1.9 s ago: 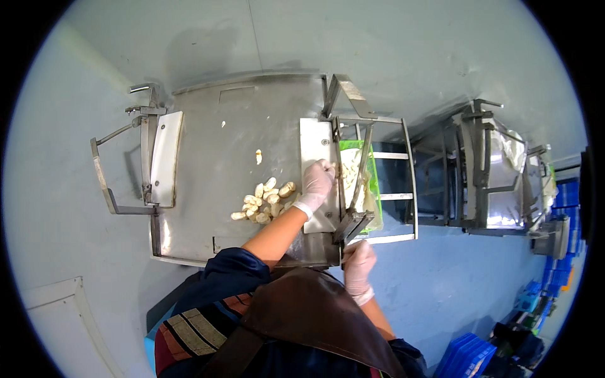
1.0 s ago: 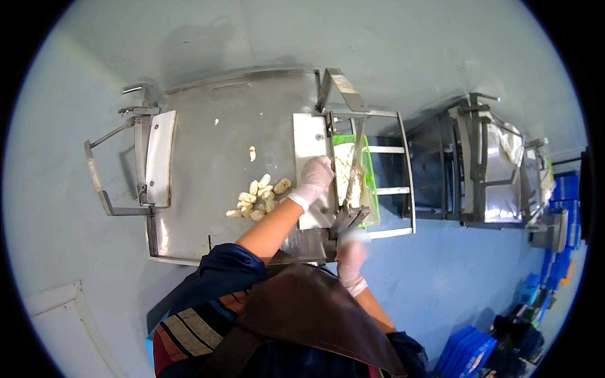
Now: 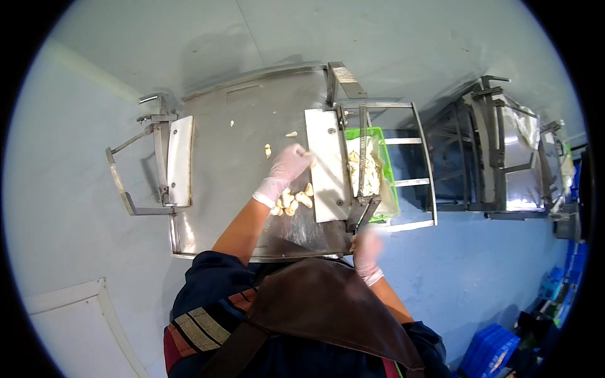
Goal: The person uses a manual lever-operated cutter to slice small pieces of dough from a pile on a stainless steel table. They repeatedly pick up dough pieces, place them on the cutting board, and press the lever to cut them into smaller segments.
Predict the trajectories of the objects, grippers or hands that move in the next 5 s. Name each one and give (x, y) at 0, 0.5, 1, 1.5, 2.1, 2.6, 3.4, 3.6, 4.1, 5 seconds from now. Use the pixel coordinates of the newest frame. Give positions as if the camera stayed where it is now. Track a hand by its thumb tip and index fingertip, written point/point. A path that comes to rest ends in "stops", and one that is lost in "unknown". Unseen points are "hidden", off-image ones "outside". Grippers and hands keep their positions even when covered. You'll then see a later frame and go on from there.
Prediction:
small white dough piece: (310, 159) (340, 159) (341, 160) (342, 160) (342, 162) (344, 162) (349, 154) hidden hidden hidden
small white dough piece: (279, 176) (279, 176) (279, 176) (279, 176) (279, 176) (279, 176) (279, 176) (299, 170) (340, 158) hidden
left hand: (312, 160)/(304, 159) (342, 163)/(338, 157) (342, 161)/(339, 156) (337, 164)/(338, 161) (340, 164)/(339, 161) (343, 163)/(344, 162) (343, 156)/(342, 154) (290, 168)/(280, 168) (340, 154)/(338, 155) (340, 158)/(342, 158)
right hand: (366, 230)/(356, 241) (367, 232)/(356, 242) (369, 228)/(356, 241) (367, 230)/(355, 242) (377, 216)/(365, 234) (370, 226)/(358, 241) (367, 229)/(355, 242) (368, 229)/(356, 241) (369, 230)/(356, 242) (375, 223)/(358, 240)

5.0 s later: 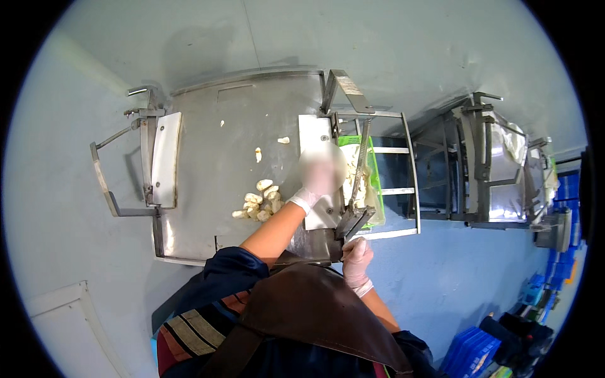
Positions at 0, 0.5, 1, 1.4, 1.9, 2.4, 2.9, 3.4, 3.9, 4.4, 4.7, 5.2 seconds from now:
small white dough piece: (264, 184) (264, 184) (264, 184) (263, 184) (333, 165) (330, 169) (329, 166) (332, 166) (336, 166) hidden hidden hidden
small white dough piece: hidden hidden hidden hidden hidden hidden hidden hidden hidden hidden (268, 187) (330, 166)
left hand: (330, 166)/(331, 166) (329, 168)/(328, 169) (343, 160)/(341, 163) (264, 178)/(257, 175) (332, 166)/(329, 167) (329, 166)/(329, 167) (328, 169)/(328, 170) (330, 167)/(330, 169) (336, 165)/(333, 170) (289, 164)/(286, 162) (274, 179)/(265, 181) (328, 160)/(328, 160)
right hand: (366, 233)/(348, 248) (373, 223)/(354, 244) (356, 238)/(343, 249) (356, 239)/(344, 249) (358, 240)/(344, 249) (362, 231)/(348, 246) (365, 228)/(352, 244) (361, 233)/(349, 247) (353, 240)/(341, 248) (355, 237)/(343, 248) stops

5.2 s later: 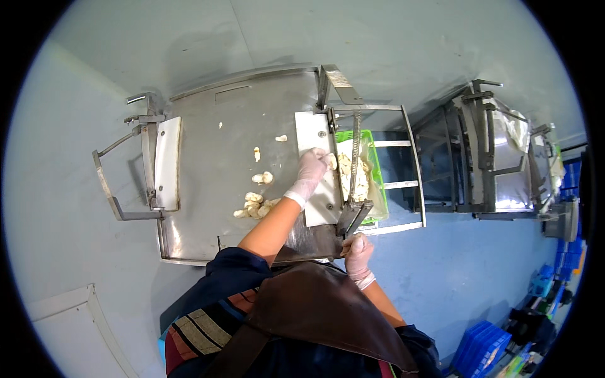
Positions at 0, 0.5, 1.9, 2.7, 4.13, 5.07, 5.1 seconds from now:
small white dough piece: (263, 178) (263, 178) (263, 178) (298, 148) (330, 166) stops
left hand: (328, 156)/(328, 156) (329, 159)/(328, 161) (336, 159)/(332, 169) (305, 152)/(300, 146) (327, 164)/(329, 161) (330, 168)/(331, 168) (331, 168)/(331, 169)
right hand: (359, 235)/(346, 245) (361, 231)/(349, 243) (359, 234)/(347, 246) (361, 234)/(347, 245) (371, 214)/(358, 234) (368, 219)/(353, 241) (370, 216)/(354, 240)

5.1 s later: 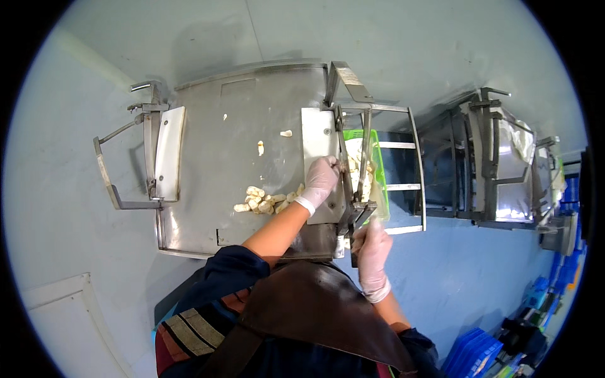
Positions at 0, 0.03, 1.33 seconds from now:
left hand: (337, 166)/(337, 166) (337, 167)/(337, 167) (331, 158)/(325, 156)
right hand: (373, 221)/(356, 243) (375, 218)/(357, 241) (362, 235)/(349, 246)

